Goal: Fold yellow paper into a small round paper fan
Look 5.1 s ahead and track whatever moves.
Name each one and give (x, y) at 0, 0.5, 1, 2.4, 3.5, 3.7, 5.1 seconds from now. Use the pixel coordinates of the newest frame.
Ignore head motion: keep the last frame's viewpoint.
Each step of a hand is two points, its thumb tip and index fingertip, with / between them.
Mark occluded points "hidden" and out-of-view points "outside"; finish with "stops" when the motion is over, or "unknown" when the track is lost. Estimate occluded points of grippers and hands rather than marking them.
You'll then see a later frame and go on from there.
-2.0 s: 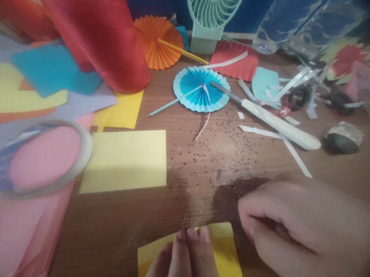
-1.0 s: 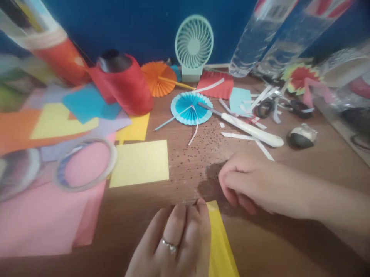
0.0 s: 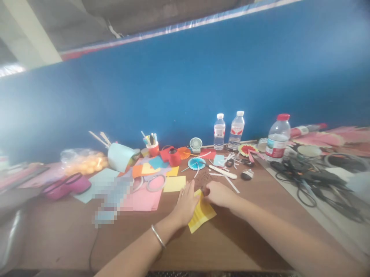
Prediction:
yellow pleated paper: (201, 212) (203, 202) (203, 194) (206, 195) (205, 197) (206, 196) (205, 194)
left hand: (198, 196)/(194, 183) (200, 186)/(204, 182) (195, 181)/(195, 179) (195, 187)/(195, 183) (194, 181)/(193, 181) (196, 182)/(194, 180) (191, 181)/(192, 179)
right hand: (208, 200)/(208, 199) (208, 186)/(206, 187) (208, 183)/(206, 181) (213, 181)/(209, 180) (210, 180)/(207, 181) (207, 180)/(205, 177) (211, 178)/(207, 178)

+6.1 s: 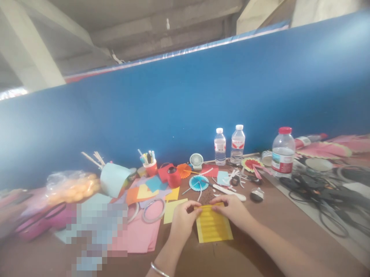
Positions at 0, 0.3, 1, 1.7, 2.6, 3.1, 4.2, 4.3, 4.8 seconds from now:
left hand: (200, 209)/(201, 206) (201, 210)/(204, 210) (195, 206)/(197, 209) (195, 206)/(197, 208) (195, 214)/(201, 216) (197, 214)/(198, 218) (201, 216)/(201, 218) stops
right hand: (214, 208)/(211, 204) (211, 211)/(208, 209) (218, 199)/(214, 197) (217, 205)/(214, 201) (220, 210)/(216, 214) (216, 211)/(212, 216) (214, 214)/(216, 218) stops

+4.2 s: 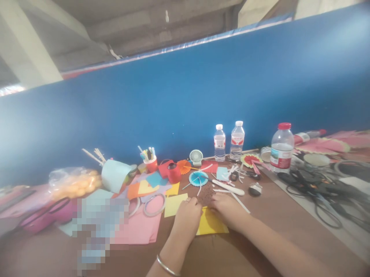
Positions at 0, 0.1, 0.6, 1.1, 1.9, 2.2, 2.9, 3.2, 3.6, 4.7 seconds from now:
yellow pleated paper: (210, 222) (211, 222) (211, 221) (211, 222) (208, 216) (210, 214) (210, 214) (207, 211) (212, 219) (211, 220)
left hand: (200, 210)/(200, 211) (200, 210)/(200, 211) (201, 212)/(201, 211) (201, 210)/(202, 212) (197, 200)/(198, 198) (198, 201)/(198, 198) (197, 205)/(198, 203) (194, 201)/(194, 204) (197, 210)/(200, 212) (202, 214)/(205, 210)
right hand: (213, 208)/(215, 211) (213, 209)/(214, 212) (214, 208)/(214, 209) (214, 207)/(212, 210) (216, 202)/(211, 203) (216, 199)/(213, 200) (216, 199)/(213, 197) (217, 199)/(213, 194) (221, 204)/(214, 201) (219, 206)/(215, 210)

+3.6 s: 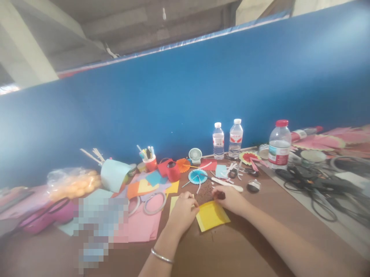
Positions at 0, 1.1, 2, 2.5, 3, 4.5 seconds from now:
yellow pleated paper: (212, 215) (210, 217) (210, 218) (211, 218) (212, 216) (209, 204)
left hand: (196, 208)/(199, 209) (201, 211)/(204, 207) (202, 209)/(203, 211) (202, 211)/(202, 212) (201, 206)/(204, 209) (200, 197)/(201, 199)
right hand: (220, 201)/(213, 198) (218, 203)/(214, 207) (214, 206)/(215, 210) (216, 208)/(216, 209) (214, 200)/(213, 205) (210, 192)/(211, 196)

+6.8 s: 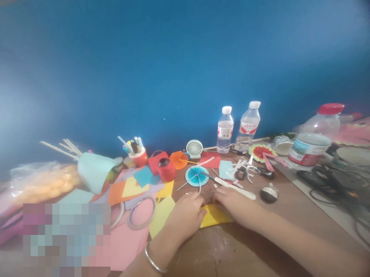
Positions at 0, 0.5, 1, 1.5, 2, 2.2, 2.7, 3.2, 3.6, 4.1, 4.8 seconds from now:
yellow pleated paper: (213, 215) (213, 214) (215, 212) (214, 213) (215, 212) (216, 213) (215, 213) (214, 214) (214, 215) (213, 215) (211, 204)
left hand: (205, 209)/(204, 209) (202, 206)/(204, 208) (199, 210)/(202, 213) (204, 209)/(204, 209) (201, 212)/(205, 214) (204, 216)/(206, 217) (204, 213)/(205, 214) (205, 212)/(205, 213) (205, 214)/(205, 214) (208, 214)/(207, 212) (201, 197)/(203, 196)
right hand: (218, 202)/(217, 206) (223, 203)/(220, 207) (224, 203)/(221, 209) (221, 207)/(222, 208) (222, 204)/(224, 210) (224, 206)/(225, 211) (223, 208)/(222, 209) (223, 205)/(224, 210) (223, 205)/(224, 210) (219, 206)/(220, 209) (217, 196)/(214, 196)

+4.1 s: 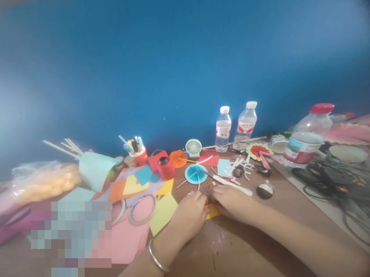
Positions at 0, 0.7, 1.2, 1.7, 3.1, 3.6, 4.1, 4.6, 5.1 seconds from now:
yellow pleated paper: (212, 211) (209, 200) (210, 203) (210, 204) (210, 198) (210, 199) (210, 195) (209, 199) (210, 202)
left hand: (207, 209)/(206, 208) (200, 194)/(202, 193) (198, 198)/(201, 201) (201, 205)/(202, 206) (201, 194)/(200, 193) (204, 198)/(207, 198) (204, 195)/(206, 193) (204, 194)/(206, 194) (208, 198)/(210, 195)
right hand: (218, 202)/(218, 205) (215, 193)/(212, 192) (217, 195)/(215, 198) (218, 200)/(219, 203) (215, 188)/(214, 190) (212, 192)/(211, 186) (212, 196)/(208, 190) (210, 194)/(205, 190) (209, 196)/(213, 194)

